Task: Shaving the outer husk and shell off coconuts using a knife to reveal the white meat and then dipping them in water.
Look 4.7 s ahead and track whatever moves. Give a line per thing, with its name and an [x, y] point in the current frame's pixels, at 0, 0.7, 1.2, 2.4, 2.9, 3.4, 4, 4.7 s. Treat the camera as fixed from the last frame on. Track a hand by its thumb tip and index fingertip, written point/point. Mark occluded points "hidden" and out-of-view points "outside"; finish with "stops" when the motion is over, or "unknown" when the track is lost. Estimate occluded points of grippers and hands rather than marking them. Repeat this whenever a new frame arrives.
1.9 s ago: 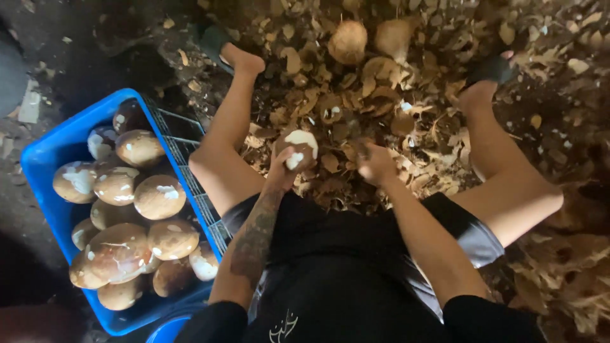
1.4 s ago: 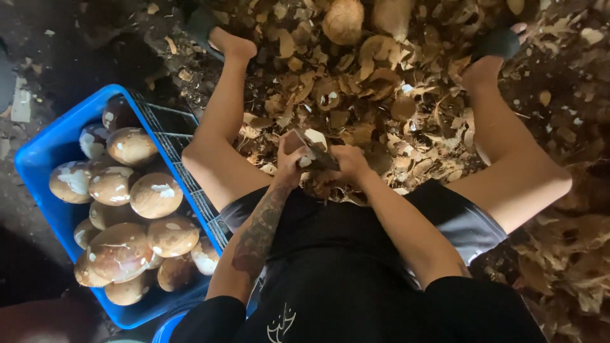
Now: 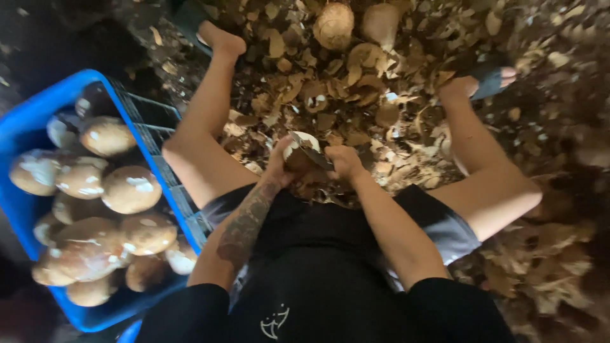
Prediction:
shelled brown coconut with white patches: [302, 153] [297, 147] [282, 139] [288, 141] [294, 145] [301, 151] [301, 156] [306, 157]
curved machete knife: [316, 156] [303, 150] [373, 130] [310, 159] [312, 164] [316, 163] [320, 163] [319, 167]
left hand: [285, 135]/[298, 140] [293, 140]/[288, 132] [263, 132]/[276, 132] [273, 126]/[289, 129] [282, 132]/[293, 135] [296, 143]/[304, 131] [308, 161]/[308, 140] [312, 157]/[311, 136]
right hand: [325, 170]/[329, 159] [311, 164]/[320, 163] [368, 150]/[373, 151] [317, 163]/[318, 162] [320, 170]/[319, 170] [322, 169]/[323, 171] [321, 178]/[323, 170] [325, 173]/[327, 171]

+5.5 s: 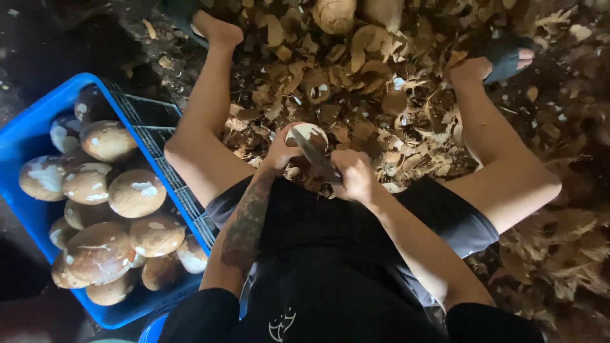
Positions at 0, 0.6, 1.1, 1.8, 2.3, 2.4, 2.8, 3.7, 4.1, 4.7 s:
shelled brown coconut with white patches: [306, 145] [304, 146] [299, 140] [137, 132] [37, 146] [41, 144] [52, 124] [43, 137] stops
curved machete knife: [321, 163] [357, 128] [342, 126] hidden hidden hidden hidden [332, 127] [353, 126] outside
left hand: [314, 154]/[306, 127] [297, 152]/[308, 127] [302, 128]/[296, 125] [105, 153]/[124, 117] outside/[5, 142] outside/[6, 143] [92, 151]/[51, 143] [265, 65]/[263, 60] [247, 63]/[245, 64] [370, 44]/[346, 42]
right hand: [330, 172]/[332, 168] [347, 148]/[353, 146] [342, 136]/[351, 121] [145, 145]/[132, 114] [46, 149]/[51, 114] [56, 140]/[61, 106] [103, 125]/[86, 111] [361, 155]/[356, 135] [374, 141]/[377, 136] [527, 15]/[524, 23]

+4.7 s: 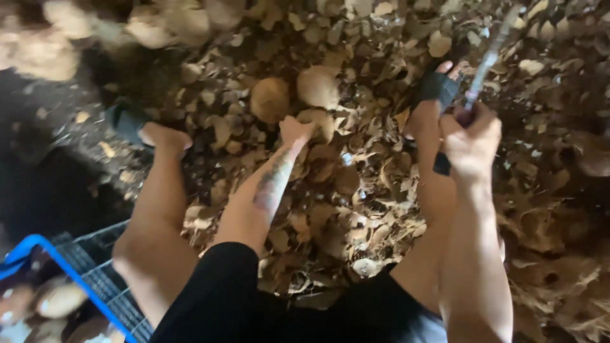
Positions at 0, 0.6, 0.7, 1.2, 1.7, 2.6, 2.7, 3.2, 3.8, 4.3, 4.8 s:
curved machete knife: [479, 84] [522, 104] [510, 113] [335, 231] outside [257, 288] [259, 306] [291, 267] [277, 282] outside [297, 297]
fibrous husked coconut: [315, 127] [316, 127] [309, 131] [228, 251] [211, 272] [218, 258] [218, 257] [216, 263] [225, 261] [218, 267] [216, 252]
left hand: [319, 125]/[298, 124] [325, 124]/[300, 111] [310, 128]/[294, 115] [205, 218]/[235, 204] [192, 240]/[220, 222] [206, 233]/[227, 221] [208, 232]/[227, 220] [197, 234]/[221, 222] [210, 233]/[233, 222] [200, 237]/[230, 225] [187, 229]/[217, 211]
right hand: [449, 115]/[448, 124] [478, 128]/[480, 140] [468, 143]/[472, 154] [297, 265]/[308, 286] outside [278, 321]/[282, 325] [276, 339]/outside [291, 296]/[297, 298] [287, 312]/[292, 319] outside [283, 340]/[287, 342]

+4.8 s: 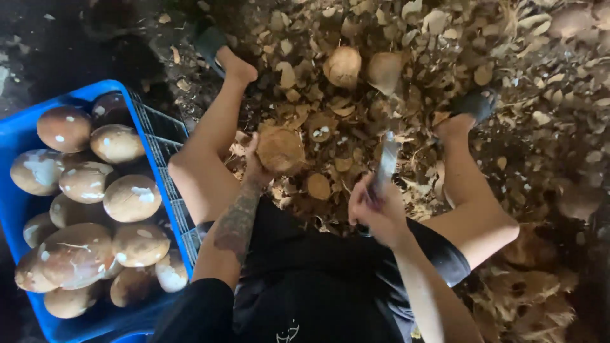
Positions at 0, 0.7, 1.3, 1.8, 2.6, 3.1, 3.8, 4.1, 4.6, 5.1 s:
curved machete knife: [385, 164] [440, 167] [358, 164] [334, 154] [431, 223] [341, 151] [389, 158] [336, 190] [316, 178] [421, 280]
left hand: [251, 129]/[276, 128] [255, 132]/[274, 131] [266, 129]/[285, 130] [272, 135]/[284, 135] [272, 137]/[284, 140] [253, 129]/[279, 128] [267, 132]/[282, 136] [261, 131]/[280, 131] [255, 130]/[277, 130] [254, 132]/[272, 133]
right hand: [350, 208]/[354, 209] [348, 203]/[352, 197] [325, 231]/[328, 232] [342, 212]/[344, 214] [335, 214]/[338, 215] [335, 203]/[340, 203] [344, 205]/[347, 204] [328, 214]/[336, 213] [325, 215]/[328, 217] [331, 214]/[332, 213]

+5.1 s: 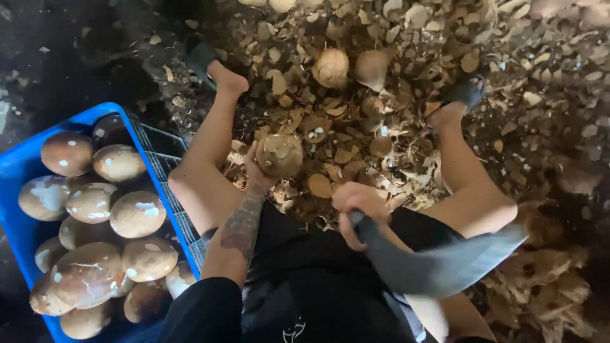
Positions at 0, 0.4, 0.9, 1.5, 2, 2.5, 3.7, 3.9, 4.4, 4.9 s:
curved machete knife: [429, 267] [345, 147] [328, 171] [304, 201] [304, 187] [303, 177] [325, 169] [343, 167] [328, 179] [352, 197]
fibrous husked coconut: [278, 155] [277, 148] [276, 160] [283, 159] [281, 152] [280, 155] [284, 155] [287, 152] [295, 150] [286, 161]
left hand: [255, 139]/[272, 138] [246, 131]/[269, 129] [256, 141]/[278, 144] [264, 142]/[282, 145] [261, 135]/[277, 137] [262, 140]/[281, 140] [257, 143]/[276, 135] [262, 140]/[279, 139] [271, 141]/[292, 137] [264, 148]/[282, 145]
right hand: [336, 211]/[337, 209] [342, 203]/[341, 200] [340, 221]/[340, 224] [325, 226]/[325, 209] [331, 219]/[330, 212] [325, 210]/[330, 210] [330, 208]/[332, 212] [329, 206]/[334, 209] [329, 218]/[335, 216] [344, 211]/[348, 222]

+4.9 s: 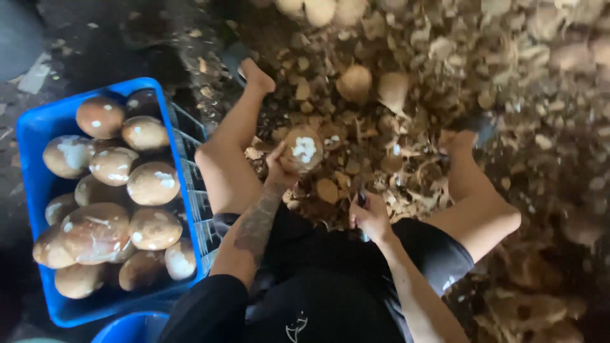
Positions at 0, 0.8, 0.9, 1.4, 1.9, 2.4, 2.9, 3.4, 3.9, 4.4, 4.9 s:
curved machete knife: [361, 191] [163, 287] [138, 319] [169, 332] [189, 304] [199, 289] [201, 287] [202, 287] [200, 288] [201, 287] [169, 273]
fibrous husked coconut: [302, 150] outside outside outside outside outside outside outside outside outside [128, 330]
left hand: [283, 134]/[300, 135] outside/[0, 337] outside outside outside outside outside outside outside outside outside/[114, 326]
right hand: [352, 204]/[354, 213] [230, 324]/[229, 328] outside [215, 333]/[233, 331] [229, 302]/[241, 296] [227, 291]/[245, 285] [234, 288]/[244, 285] [235, 287]/[243, 285] [231, 289]/[243, 286] [230, 287]/[245, 284] [221, 303]/[225, 303]

